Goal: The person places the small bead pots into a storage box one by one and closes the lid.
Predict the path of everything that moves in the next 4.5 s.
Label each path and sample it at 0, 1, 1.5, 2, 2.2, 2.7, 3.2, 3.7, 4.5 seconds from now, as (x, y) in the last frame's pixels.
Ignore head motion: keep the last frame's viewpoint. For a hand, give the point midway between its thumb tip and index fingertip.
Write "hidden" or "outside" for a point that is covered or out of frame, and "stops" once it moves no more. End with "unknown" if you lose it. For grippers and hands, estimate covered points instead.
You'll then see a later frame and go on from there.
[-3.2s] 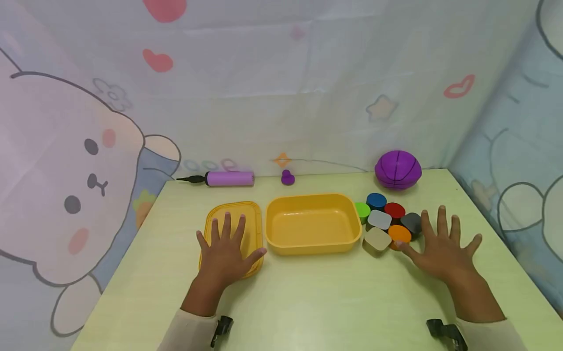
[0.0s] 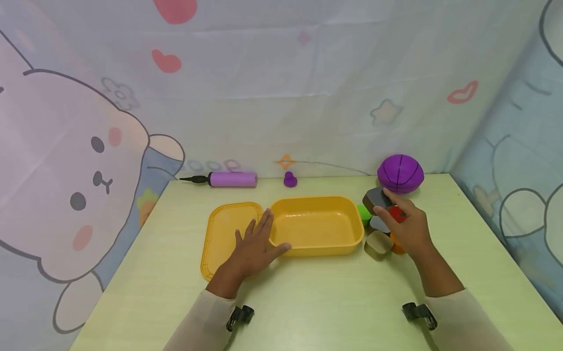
dark gray square bead pot: (376, 201) (321, 205) (306, 209) (295, 216) (291, 217) (288, 220) (287, 220) (284, 221) (282, 221)
right hand: (372, 198) (317, 203) (303, 205) (294, 210) (291, 212) (287, 215) (286, 216) stops

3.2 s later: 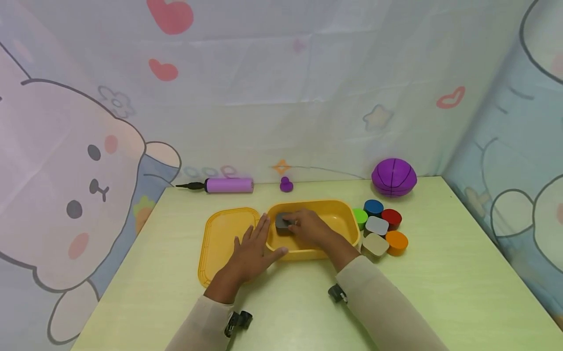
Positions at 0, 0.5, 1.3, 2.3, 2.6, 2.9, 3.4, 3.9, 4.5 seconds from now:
right hand: (283, 220) (281, 219) (279, 219) (325, 202) (336, 202) (353, 203) (376, 211) (391, 219) (396, 225)

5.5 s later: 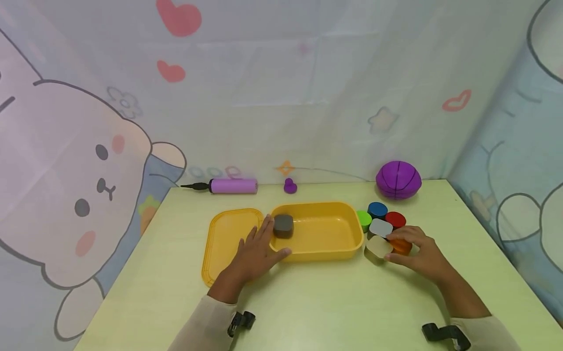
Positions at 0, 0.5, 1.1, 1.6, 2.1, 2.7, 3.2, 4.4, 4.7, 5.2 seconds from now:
beige square bead pot: (378, 250) (377, 251) (376, 250) (377, 244) (368, 229) (332, 225) (315, 232) (293, 240) (286, 241) (283, 240)
right hand: (377, 244) (371, 246) (370, 247) (371, 240) (364, 227) (330, 224) (313, 228) (293, 236) (290, 234) (293, 230)

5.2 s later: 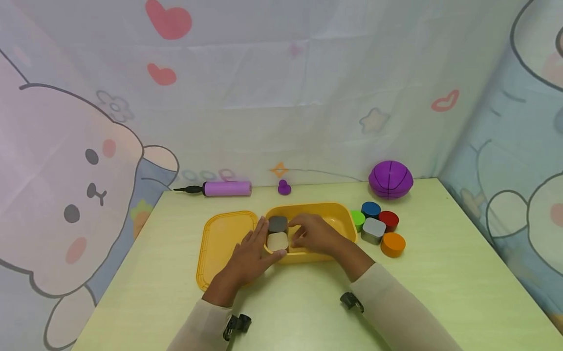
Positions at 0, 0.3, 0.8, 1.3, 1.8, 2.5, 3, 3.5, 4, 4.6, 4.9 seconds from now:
light gray square bead pot: (373, 231) (373, 231) (373, 231) (373, 231) (373, 229) (373, 229) (373, 229) (373, 229) (373, 226) (371, 214) (365, 211)
right hand: (287, 232) (299, 226) (326, 220) (351, 223) (363, 225) (365, 228) (366, 228) (366, 229) (366, 227) (366, 217) (360, 214)

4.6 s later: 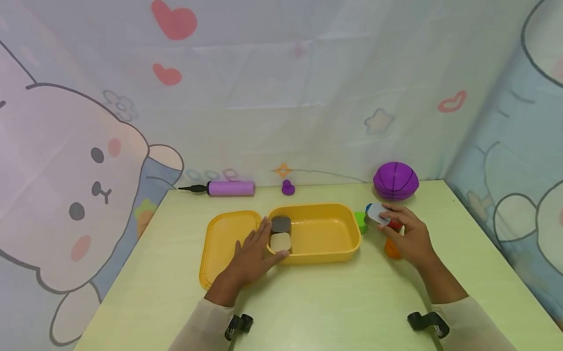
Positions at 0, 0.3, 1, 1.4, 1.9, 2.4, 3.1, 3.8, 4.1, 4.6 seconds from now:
light gray square bead pot: (377, 215) (370, 213) (328, 216) (317, 218) (310, 219) (307, 226) (302, 227) stops
right hand: (370, 219) (365, 215) (325, 218) (315, 219) (308, 218) (306, 223) (303, 225) (300, 225) (301, 225) (310, 218)

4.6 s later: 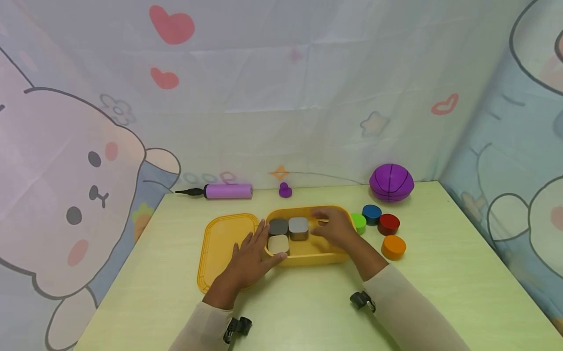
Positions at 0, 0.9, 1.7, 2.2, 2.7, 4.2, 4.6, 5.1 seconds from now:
orange round bead pot: (393, 248) (393, 248) (393, 248) (393, 248) (393, 247) (394, 245) (395, 238) (387, 230)
right hand: (308, 220) (337, 220) (365, 223) (381, 228) (387, 236) (388, 240) (389, 232) (383, 225)

